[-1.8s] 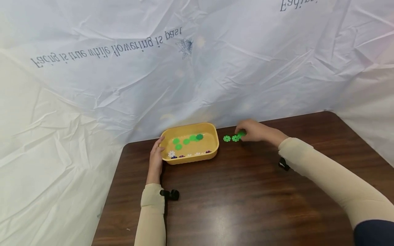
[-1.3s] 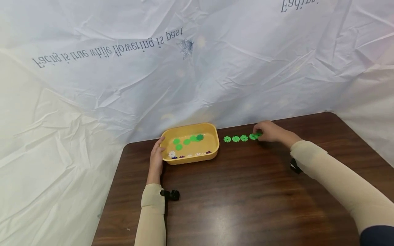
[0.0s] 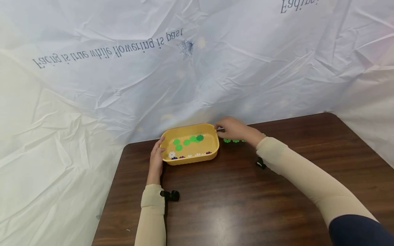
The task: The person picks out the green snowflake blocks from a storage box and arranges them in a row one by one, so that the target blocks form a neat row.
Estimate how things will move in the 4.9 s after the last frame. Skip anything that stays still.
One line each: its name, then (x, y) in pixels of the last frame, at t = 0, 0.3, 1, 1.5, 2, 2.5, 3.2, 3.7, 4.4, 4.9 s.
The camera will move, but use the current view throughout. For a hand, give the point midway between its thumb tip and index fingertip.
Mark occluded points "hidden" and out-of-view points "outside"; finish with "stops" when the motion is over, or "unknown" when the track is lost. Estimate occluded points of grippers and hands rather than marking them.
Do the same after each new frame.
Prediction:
dark green snowflake block: (200, 137) (200, 137) (200, 139) (200, 139) (208, 134) (237, 131) (269, 132) stops
right hand: (217, 132) (202, 137) (204, 144) (200, 142) (205, 137) (235, 134) (269, 135) (271, 135) (212, 135) (203, 147)

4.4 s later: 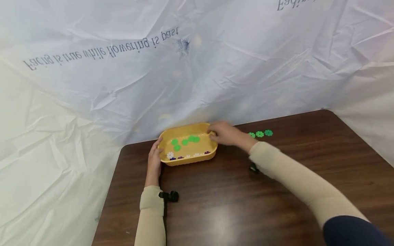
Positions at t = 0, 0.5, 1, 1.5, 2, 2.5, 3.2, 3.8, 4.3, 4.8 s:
light green snowflake block: (196, 139) (196, 141) (196, 141) (197, 139) (211, 135) (222, 134) (230, 142) stops
right hand: (210, 136) (201, 147) (198, 144) (195, 141) (210, 138) (221, 137) (230, 146) (232, 146) (220, 131) (193, 139)

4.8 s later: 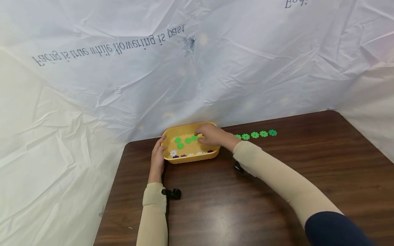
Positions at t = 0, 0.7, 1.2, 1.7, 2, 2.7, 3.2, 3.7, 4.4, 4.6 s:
light green snowflake block: (195, 138) (197, 142) (197, 142) (197, 142) (202, 142) (223, 137) (240, 139) (243, 143) stops
right hand: (197, 138) (200, 147) (198, 147) (195, 146) (200, 146) (220, 141) (238, 143) (242, 144) (243, 142) (234, 139)

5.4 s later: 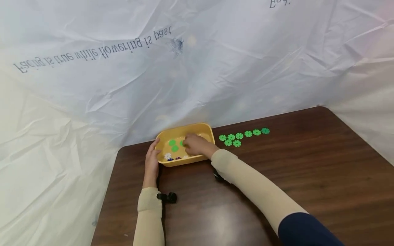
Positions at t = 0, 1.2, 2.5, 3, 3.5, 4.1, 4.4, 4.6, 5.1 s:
light green snowflake block: (183, 143) (192, 141) (246, 139) stops
right hand: (187, 151) (190, 145) (245, 143) (248, 143) (248, 140) (214, 136) (193, 142) (182, 147) (182, 153)

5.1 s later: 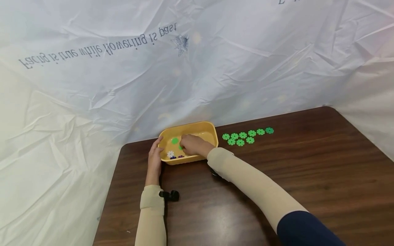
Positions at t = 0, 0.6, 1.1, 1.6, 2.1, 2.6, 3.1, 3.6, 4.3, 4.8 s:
light green snowflake block: (182, 147) (186, 146) (195, 142) (207, 140) (227, 134) (252, 134) (259, 136) (261, 138) stops
right hand: (185, 152) (188, 150) (192, 145) (204, 145) (224, 138) (246, 136) (257, 139) (260, 140) (255, 133) (208, 135)

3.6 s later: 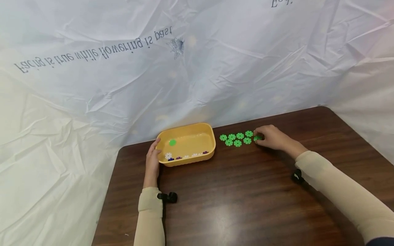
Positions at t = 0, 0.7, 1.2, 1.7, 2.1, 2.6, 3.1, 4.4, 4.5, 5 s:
light green snowflake block: (172, 143) (172, 143) (172, 143) (172, 143) (179, 147) (187, 149) (187, 148) (220, 137) (223, 137) (248, 134)
right hand: (257, 140) (251, 133) (205, 136) (176, 145) (185, 151) (191, 150) (188, 151) (214, 142) (218, 142) (244, 138)

